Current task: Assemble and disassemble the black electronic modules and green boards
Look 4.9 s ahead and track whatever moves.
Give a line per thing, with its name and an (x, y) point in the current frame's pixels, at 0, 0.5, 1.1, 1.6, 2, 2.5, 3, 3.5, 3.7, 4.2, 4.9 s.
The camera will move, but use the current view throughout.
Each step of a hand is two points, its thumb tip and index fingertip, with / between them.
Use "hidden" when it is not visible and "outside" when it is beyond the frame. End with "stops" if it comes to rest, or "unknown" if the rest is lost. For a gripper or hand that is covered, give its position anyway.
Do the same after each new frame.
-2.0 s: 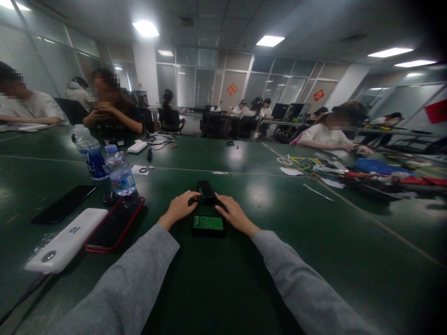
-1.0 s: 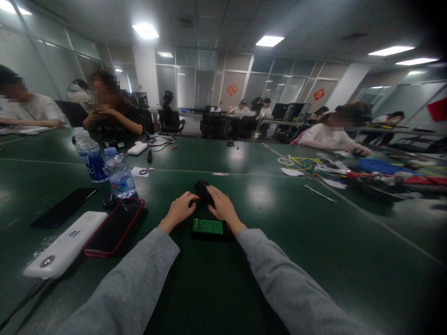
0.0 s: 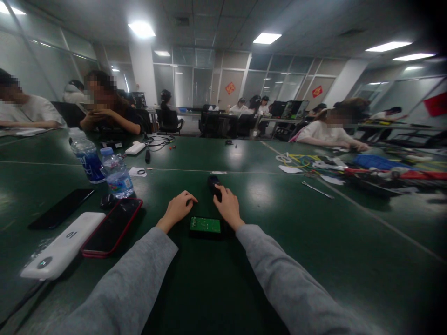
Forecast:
black plastic module casing: (214, 185) (232, 184) (217, 184) stops
black plastic module casing: (205, 234) (205, 234) (205, 234) (205, 234) (200, 228) (200, 204) (199, 202) (198, 198) stops
green circuit board with small display: (205, 224) (205, 224) (205, 224) (205, 224) (201, 219) (201, 198) (198, 198) (193, 198) stops
left hand: (193, 201)/(197, 202) (193, 201)/(197, 202) (193, 201)/(197, 202) (191, 199)/(196, 200) (190, 195)/(194, 194) (192, 192)/(191, 190) (191, 194)/(189, 189) (188, 193)/(188, 194) (188, 192)/(188, 193) (187, 192)/(187, 193) (187, 194)/(188, 188)
right hand: (217, 196)/(217, 186) (234, 189)/(237, 183) (219, 194)/(221, 189) (205, 196)/(201, 193) (206, 233)/(198, 215) (202, 207)/(205, 196) (198, 212)/(201, 193) (197, 208)/(198, 194) stops

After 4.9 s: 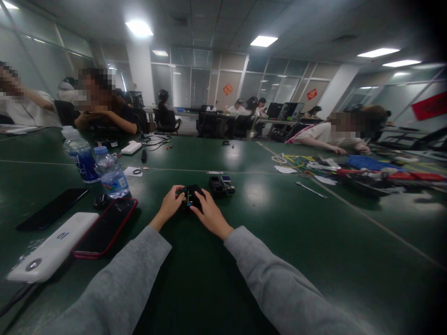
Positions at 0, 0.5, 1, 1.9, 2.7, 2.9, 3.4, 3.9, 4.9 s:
left hand: (183, 193)/(184, 188) (183, 193)/(185, 188) (181, 193)/(186, 189) (181, 193)/(186, 189) (180, 193)/(185, 189) (180, 192)/(185, 189) (179, 192)/(184, 189) (179, 193)/(181, 186) (174, 195)/(177, 184)
right hand: (192, 207)/(195, 192) (202, 199)/(201, 190) (204, 196)/(202, 188) (203, 196)/(202, 192) (200, 199)/(198, 191) (200, 199)/(198, 193) (201, 199)/(198, 194) (201, 201)/(197, 196) (199, 206)/(189, 201)

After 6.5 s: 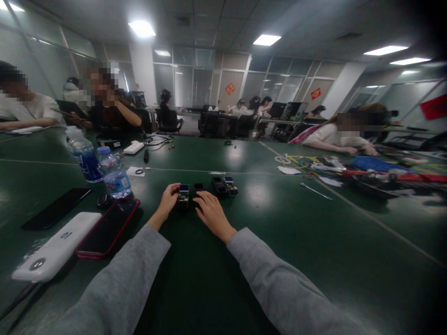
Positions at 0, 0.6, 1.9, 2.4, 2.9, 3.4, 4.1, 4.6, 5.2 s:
green circuit board with small display: (184, 195) (183, 196) (184, 187) stops
right hand: (199, 208)/(193, 200) (199, 207)/(195, 195) (205, 203)/(201, 195) (200, 206)/(199, 189) (200, 204)/(199, 191) (204, 201)/(201, 185) (205, 205)/(203, 189) stops

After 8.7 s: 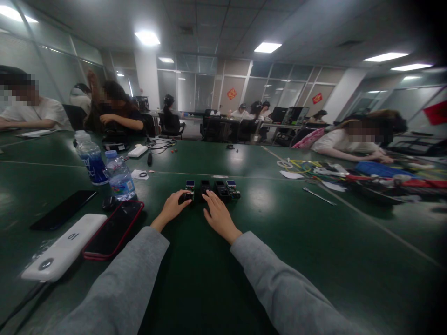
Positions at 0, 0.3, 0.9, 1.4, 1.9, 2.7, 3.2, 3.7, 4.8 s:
right hand: (207, 209)/(203, 195) (207, 209)/(202, 195) (207, 210)/(203, 195) (206, 210)/(202, 194) (206, 210)/(202, 194) (210, 204)/(213, 189) (213, 205)/(218, 191) (212, 206)/(214, 192) (212, 206)/(212, 192)

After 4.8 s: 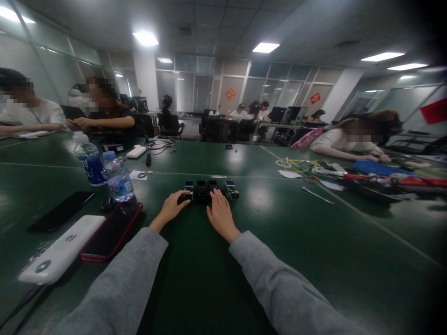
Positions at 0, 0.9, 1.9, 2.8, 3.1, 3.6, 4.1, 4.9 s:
left hand: (188, 201)/(190, 193) (188, 201)/(189, 193) (188, 201)/(189, 193) (188, 201)/(189, 193) (188, 201)/(189, 193) (188, 200)/(189, 193) (178, 189)/(183, 191) (179, 201)/(180, 206)
right hand: (211, 206)/(211, 193) (207, 207)/(203, 194) (210, 205)/(215, 192) (229, 196)/(227, 191) (229, 199)/(225, 194) (229, 199)/(224, 195) (230, 196)/(226, 189) (214, 211)/(212, 217)

